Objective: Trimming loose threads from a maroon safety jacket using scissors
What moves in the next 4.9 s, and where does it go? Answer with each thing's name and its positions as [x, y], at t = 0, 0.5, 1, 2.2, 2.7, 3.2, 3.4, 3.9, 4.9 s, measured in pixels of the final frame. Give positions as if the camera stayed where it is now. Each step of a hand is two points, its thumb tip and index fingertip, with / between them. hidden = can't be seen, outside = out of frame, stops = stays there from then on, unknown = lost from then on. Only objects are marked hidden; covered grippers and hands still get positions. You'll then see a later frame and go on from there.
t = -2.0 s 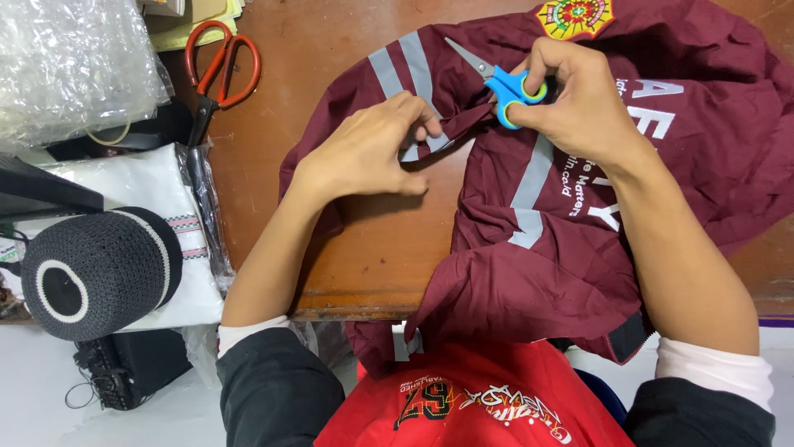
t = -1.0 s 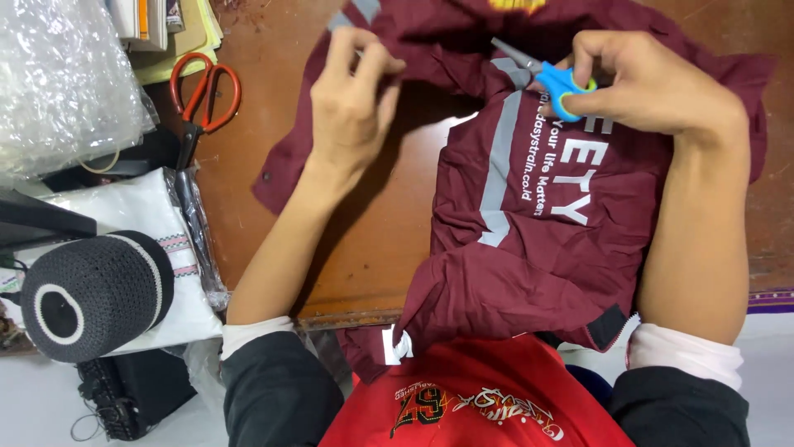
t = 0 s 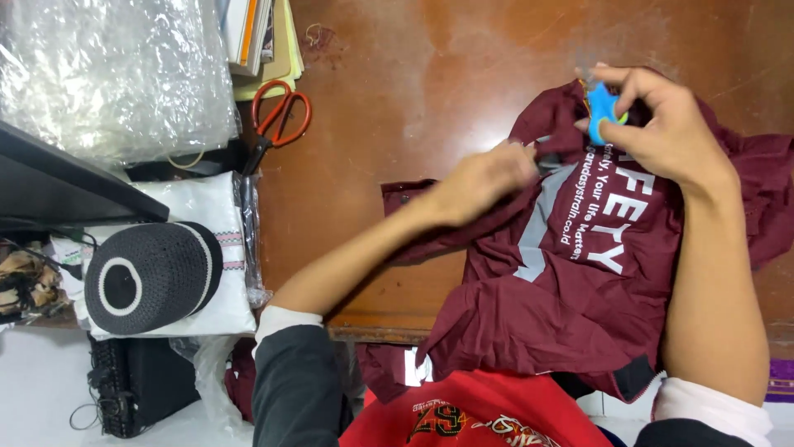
maroon safety jacket: [583, 230] [570, 231] [570, 228] [564, 233] [565, 225] [576, 227] [570, 221] [584, 229] [512, 228]
blue-handled scissors: [600, 102] [583, 113] [583, 112] [582, 113] [590, 109] [677, 58] [692, 46] [722, 63] [684, 82]
left hand: [514, 159]/[516, 180] [426, 67]/[395, 21] [440, 134]/[452, 104] [371, 123]/[336, 98] unknown
right hand: [602, 127]/[628, 117] [591, 134]/[618, 130] [594, 139]/[612, 130] [586, 130]/[610, 125] [596, 129]/[617, 120] [640, 68]/[685, 80] [655, 59]/[699, 71] [728, 90]/[749, 80] [646, 284]/[661, 293]

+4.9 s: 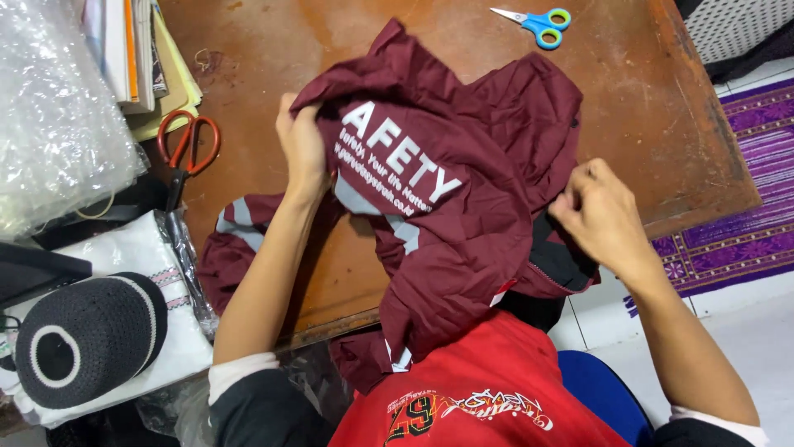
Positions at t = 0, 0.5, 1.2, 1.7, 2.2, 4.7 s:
maroon safety jacket: [434, 186] [427, 201] [444, 184] [430, 194] [432, 210] [428, 191]
left hand: [318, 98]/[314, 107] [267, 167]/[276, 159] [356, 301]/[314, 181] [222, 175]/[229, 180] [339, 282]/[314, 143] [267, 117]/[266, 123]
right hand: [559, 203]/[572, 206] [543, 84]/[594, 40] [584, 44]/outside [607, 122]/[661, 68] [392, 258]/[363, 241] [482, 134]/[477, 117]

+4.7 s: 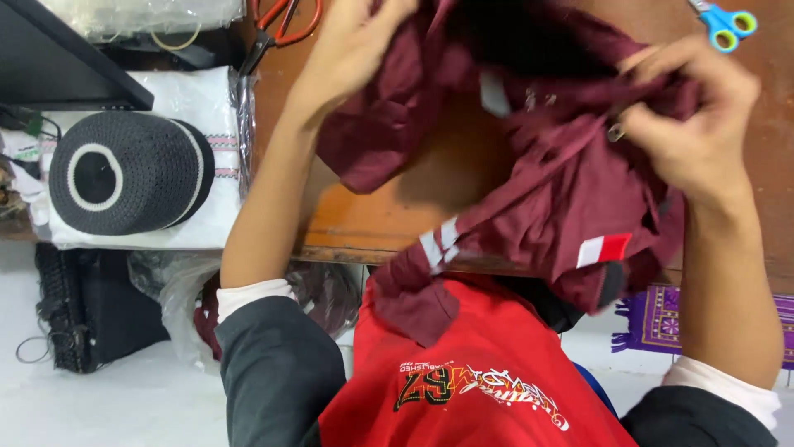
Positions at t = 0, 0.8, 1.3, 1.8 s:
maroon safety jacket: [546, 149] [554, 145] [543, 145] [512, 146]
left hand: outside/[405, 6] [380, 137]/[385, 122] [346, 134]/[349, 112] [367, 171]/[388, 159]
right hand: [632, 109]/[643, 86] [635, 64]/[636, 57] unknown

